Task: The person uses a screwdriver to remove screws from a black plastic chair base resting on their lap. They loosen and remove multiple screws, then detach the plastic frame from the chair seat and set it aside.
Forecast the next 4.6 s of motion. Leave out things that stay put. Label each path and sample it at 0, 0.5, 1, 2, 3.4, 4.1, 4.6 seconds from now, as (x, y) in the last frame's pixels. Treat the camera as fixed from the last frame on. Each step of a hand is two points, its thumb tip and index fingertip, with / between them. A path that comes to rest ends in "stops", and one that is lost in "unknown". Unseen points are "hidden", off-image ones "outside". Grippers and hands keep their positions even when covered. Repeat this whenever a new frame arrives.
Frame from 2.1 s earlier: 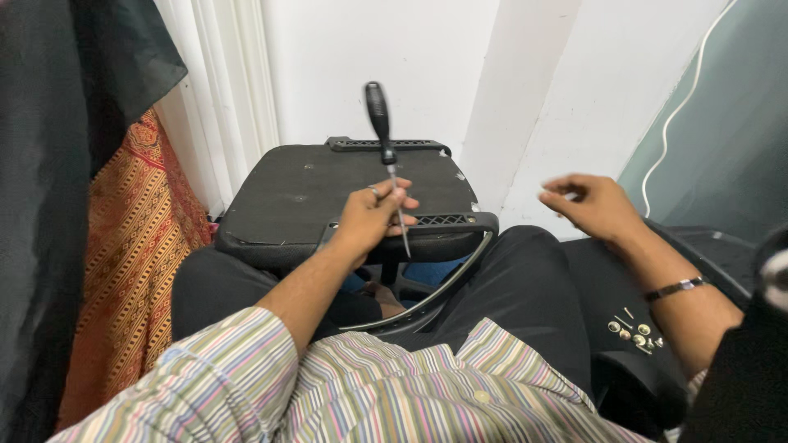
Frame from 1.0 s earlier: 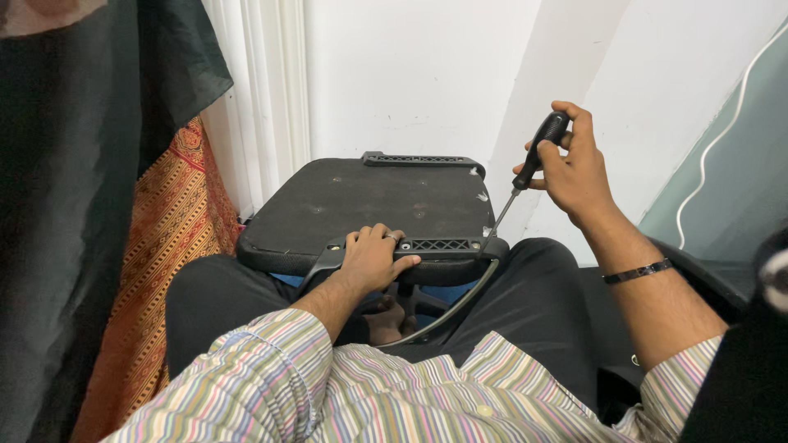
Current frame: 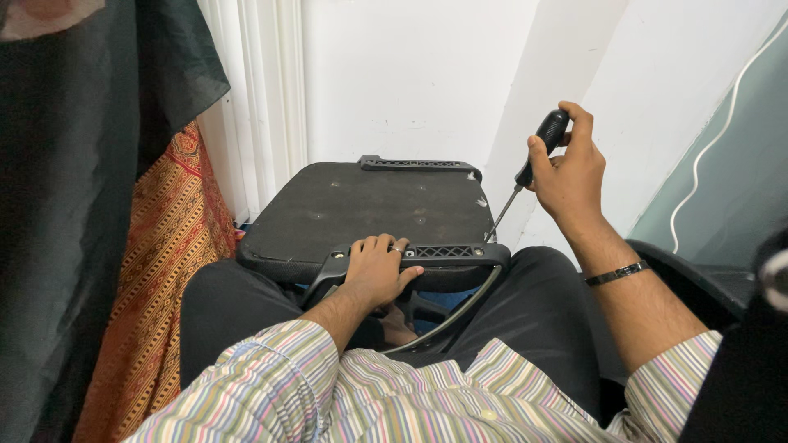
black-handled screwdriver: (526, 175) (514, 172) (508, 175) (503, 164) stops
left hand: (420, 270)/(403, 242) (420, 270)/(402, 239) (414, 280)/(404, 234) (405, 261)/(390, 237) (318, 238)/(272, 241) (337, 230)/(300, 217) (487, 157)/(469, 136)
right hand: (535, 141)/(566, 105) (522, 140)/(548, 102) (519, 136)/(529, 109) (529, 92)/(504, 113) (519, 97)/(500, 102) (505, 98)/(500, 92) (511, 94)/(504, 92)

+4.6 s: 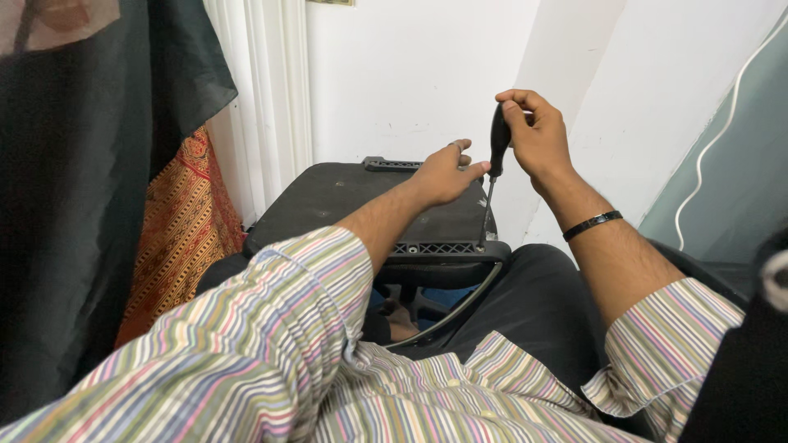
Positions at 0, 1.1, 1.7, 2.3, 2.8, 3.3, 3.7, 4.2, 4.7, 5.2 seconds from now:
black-handled screwdriver: (495, 167) (498, 158) (498, 159) (494, 156) (494, 152) (418, 165) (499, 147) (518, 138) (499, 160) (497, 163)
left hand: (482, 165)/(466, 145) (515, 176)/(497, 162) (511, 174)/(494, 167) (510, 170)/(491, 164) (503, 159)/(491, 156) (431, 161)/(426, 166) (507, 165)/(501, 157) (495, 209)/(491, 206) (486, 220)/(482, 220) (488, 222)/(481, 223)
right hand: (504, 104)/(497, 102) (505, 116)/(506, 99) (506, 114)/(506, 99) (504, 119)/(503, 98) (516, 116)/(518, 96) (473, 228)/(485, 227) (503, 132)/(531, 88) (528, 107)/(559, 54) (502, 137)/(522, 89) (500, 139)/(519, 92)

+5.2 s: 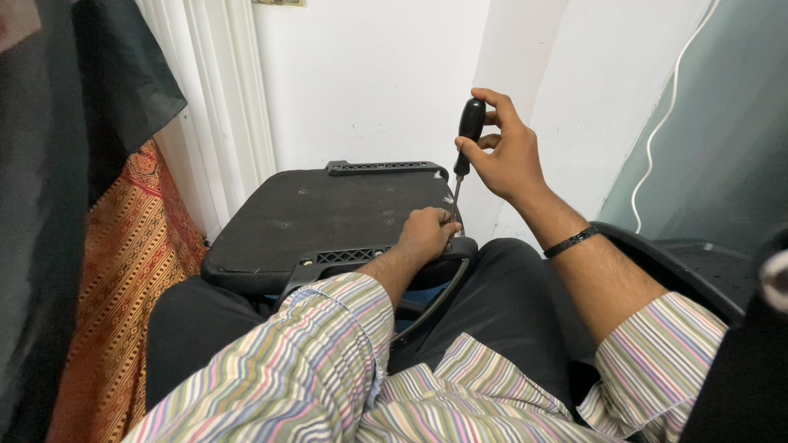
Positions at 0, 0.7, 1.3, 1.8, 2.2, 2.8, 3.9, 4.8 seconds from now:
black-handled screwdriver: (462, 165) (465, 157) (465, 159) (461, 157) (465, 157) (448, 162) (328, 214) (294, 238)
left hand: (458, 225)/(453, 226) (472, 166)/(466, 155) (475, 167)/(462, 152) (475, 162)/(458, 153) (478, 166)/(460, 155) (474, 174)/(453, 169) (320, 206)/(327, 209) (280, 230)/(288, 233)
right hand: (461, 141)/(476, 91) (461, 126)/(474, 98) (472, 119)/(466, 95) (464, 126)/(466, 97) (471, 116)/(467, 92) (453, 125)/(455, 101) (442, 237)/(460, 238) (439, 251)/(444, 230)

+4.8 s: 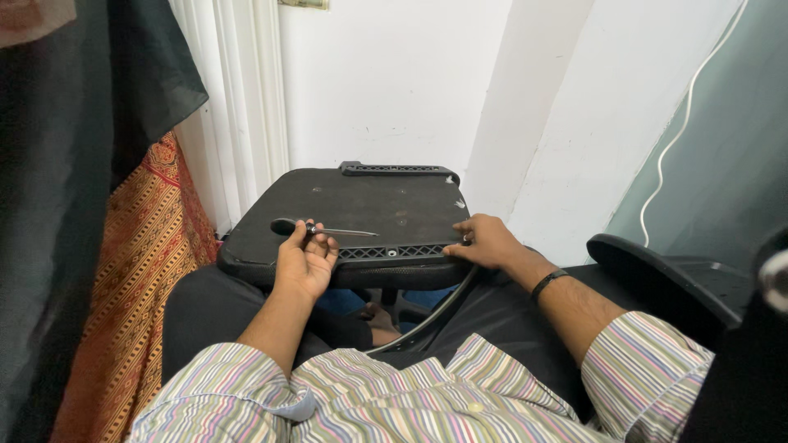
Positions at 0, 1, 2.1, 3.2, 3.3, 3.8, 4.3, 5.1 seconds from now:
black-handled screwdriver: (314, 230) (309, 240) (301, 245) (308, 245) (309, 243) (315, 247) stops
small metal screw: (465, 240) (461, 242) (456, 240) (451, 239) (451, 239) (453, 239) (451, 236) (563, 243)
left hand: (301, 222)/(308, 225) (296, 234)/(306, 233) (293, 238)/(305, 237) (303, 232)/(312, 235) (305, 232)/(314, 235) (311, 233)/(321, 236) (315, 232)/(325, 236) (320, 235)/(330, 239)
right hand: (452, 251)/(457, 231) (457, 248)/(457, 239) (461, 244)/(455, 242) (462, 244)/(458, 245) (461, 244)/(456, 244) (459, 246)/(447, 242) (459, 242)/(447, 238) (558, 246)/(564, 241)

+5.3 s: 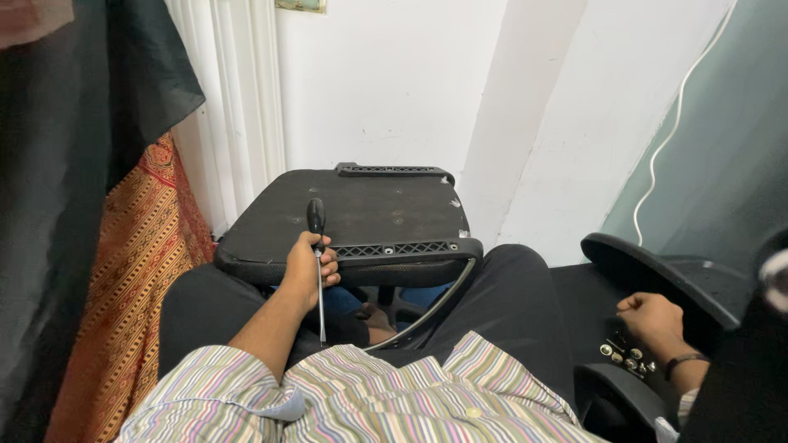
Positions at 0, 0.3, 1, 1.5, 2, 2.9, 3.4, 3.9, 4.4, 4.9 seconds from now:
black-handled screwdriver: (318, 251) (311, 251) (242, 249) (246, 269) (251, 275) (249, 268) (250, 271) (254, 270) stops
black plastic armrest frame: (398, 251) (398, 251) (380, 253) (370, 254) (380, 257) (688, 194) (672, 228) (641, 241) (614, 247) (598, 277)
small metal screw: (619, 311) (625, 332) hidden hidden hidden hidden hidden hidden hidden hidden
left hand: (318, 237)/(327, 241) (317, 237)/(321, 241) (255, 245)/(230, 253) (272, 245)/(264, 267) (284, 256)/(279, 277) (282, 252)/(277, 273) (282, 251)/(277, 270) stops
right hand: (617, 310)/(620, 308) (623, 328)/(625, 326) (394, 279)/(394, 241) (387, 275)/(391, 246) (412, 268)/(400, 244) (706, 199)/(701, 201) (687, 238)/(691, 249) (662, 257)/(680, 268) (604, 249)/(629, 264) (438, 232)/(447, 219)

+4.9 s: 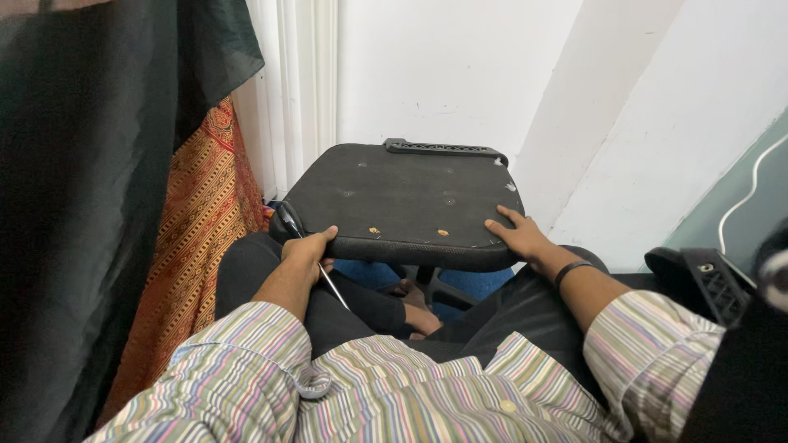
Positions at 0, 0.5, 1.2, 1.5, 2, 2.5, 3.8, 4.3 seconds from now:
black-handled screwdriver: (303, 244) (307, 236) (295, 222) (281, 224) (332, 232) (319, 219) (513, 172) (509, 180)
black padded chair seat: (403, 199) (392, 209) (393, 199) (387, 194) (404, 193) (406, 194) (399, 185) (399, 185)
black plastic armrest frame: (446, 149) (472, 173) (481, 188) (479, 210) (428, 234) (418, 238) (418, 174) (418, 174)
left hand: (334, 228)/(322, 247) (342, 223)/(318, 251) (324, 218)/(311, 231) (301, 213)/(294, 226) (365, 228)/(338, 247) (348, 223)/(329, 234) (492, 209)/(498, 202) (472, 231)/(482, 228)
right hand: (493, 226)/(503, 212) (418, 273)/(455, 263) (512, 220)/(522, 208) (475, 250)/(497, 223) (382, 273)/(400, 248) (475, 255)/(484, 222) (518, 147)/(520, 144) (514, 155)/(535, 125)

